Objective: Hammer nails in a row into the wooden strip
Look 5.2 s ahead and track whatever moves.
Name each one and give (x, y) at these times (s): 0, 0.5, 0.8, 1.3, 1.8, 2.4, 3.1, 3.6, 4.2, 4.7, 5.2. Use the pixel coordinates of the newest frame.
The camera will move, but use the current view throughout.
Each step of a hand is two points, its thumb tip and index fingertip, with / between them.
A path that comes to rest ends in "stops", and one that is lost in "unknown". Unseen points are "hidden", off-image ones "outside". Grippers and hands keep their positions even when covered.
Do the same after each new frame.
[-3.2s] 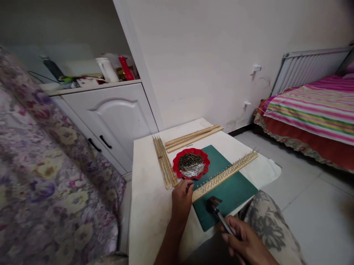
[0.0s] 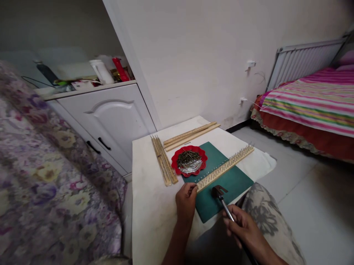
claw hammer: (227, 211) (227, 210) (215, 201) (210, 201) (223, 213) (223, 210) (224, 210) (224, 214) stops
steel nail: hidden hidden hidden hidden hidden hidden hidden (192, 173) (189, 190) (191, 188) (194, 185)
left hand: (197, 187)/(198, 188) (197, 188)/(199, 189) (196, 189)/(199, 190) (196, 190)/(199, 192) (195, 190)/(198, 190) (195, 167)/(197, 168) (193, 166)/(195, 167) (190, 175)/(192, 174) (186, 192)/(190, 193) (187, 191)/(191, 192) (192, 188)/(192, 191)
right hand: (223, 217)/(224, 218) (223, 216)/(225, 217) (211, 207)/(211, 207) (206, 207)/(207, 206) (221, 220)/(222, 223) (225, 223)/(225, 223) (226, 222)/(226, 223) (223, 226)/(224, 226) stops

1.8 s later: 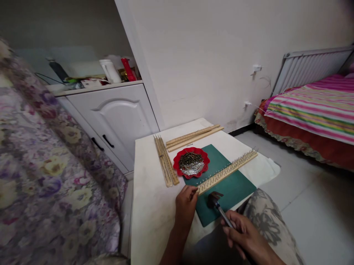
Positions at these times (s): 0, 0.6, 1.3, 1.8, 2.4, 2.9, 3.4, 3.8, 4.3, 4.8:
claw hammer: (225, 217) (225, 215) (226, 214) (225, 219) (225, 220) (225, 219) (224, 218) (216, 206) (206, 201) (223, 214)
steel nail: hidden hidden hidden (194, 175) (190, 192) (192, 190) (195, 187) (196, 188) hidden hidden
left hand: (197, 192)/(199, 192) (197, 169)/(199, 170) (195, 168)/(197, 169) (192, 177)/(195, 176) (187, 194)/(191, 195) (189, 193)/(192, 193) (193, 190)/(194, 193) (194, 190)/(195, 194) (193, 191)/(192, 196) (191, 196)/(191, 191)
right hand: (222, 225)/(224, 228) (227, 227)/(226, 228) (228, 227)/(228, 228) (224, 231)/(225, 231) (223, 230)/(225, 231) (223, 230)/(225, 230) (223, 229)/(225, 231) (212, 217)/(215, 218) (200, 210)/(203, 210) (220, 224)/(222, 226)

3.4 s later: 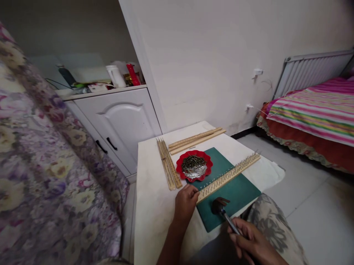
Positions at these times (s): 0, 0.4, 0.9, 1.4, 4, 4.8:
claw hammer: (230, 222) (221, 209) (210, 204) (228, 218) (237, 222) (239, 223)
steel nail: hidden hidden hidden hidden (198, 175) (203, 193)
left hand: (197, 194)/(198, 196) (198, 194)/(198, 197) (196, 195)/(196, 199) (195, 200)/(195, 194) (199, 177)/(199, 174) (203, 195)/(205, 196)
right hand: (229, 234)/(230, 236) (218, 221)/(220, 222) (205, 213)/(208, 214) (225, 228)/(227, 231) (238, 235)/(237, 239) (237, 233)/(236, 237)

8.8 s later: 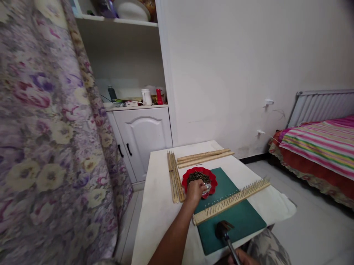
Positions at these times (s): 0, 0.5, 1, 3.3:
steel nail: hidden (204, 183) (216, 233) (204, 209)
left hand: (205, 188)/(206, 188) (204, 185)/(205, 186) (210, 224)/(208, 227) (203, 210)/(205, 213)

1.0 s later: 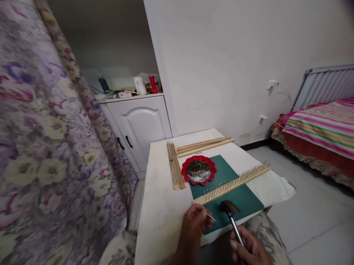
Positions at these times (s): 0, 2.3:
steel nail: (211, 217) (201, 195)
left hand: (206, 210)/(204, 212) (200, 196)/(202, 199)

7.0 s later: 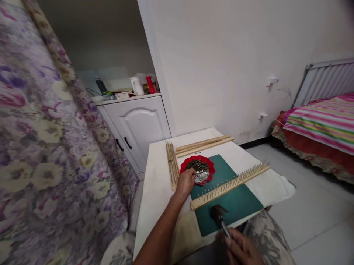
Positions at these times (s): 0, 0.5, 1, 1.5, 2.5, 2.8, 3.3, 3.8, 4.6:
claw hammer: (225, 229) (236, 223) (236, 230) (230, 231) (228, 227) (215, 217) (211, 215) (213, 213) (211, 215)
steel nail: (196, 174) (225, 237) (223, 242) (199, 201) (201, 200) (201, 200) hidden hidden hidden
left hand: (193, 177)/(196, 177) (218, 240)/(223, 245) (217, 235)/(216, 236) (198, 203)/(200, 206) stops
right hand: (224, 239)/(225, 249) (230, 230)/(232, 232) (229, 237)/(229, 238) (225, 240)/(226, 245) (224, 236)/(226, 240) (213, 223)/(214, 230) (209, 220)/(211, 230) stops

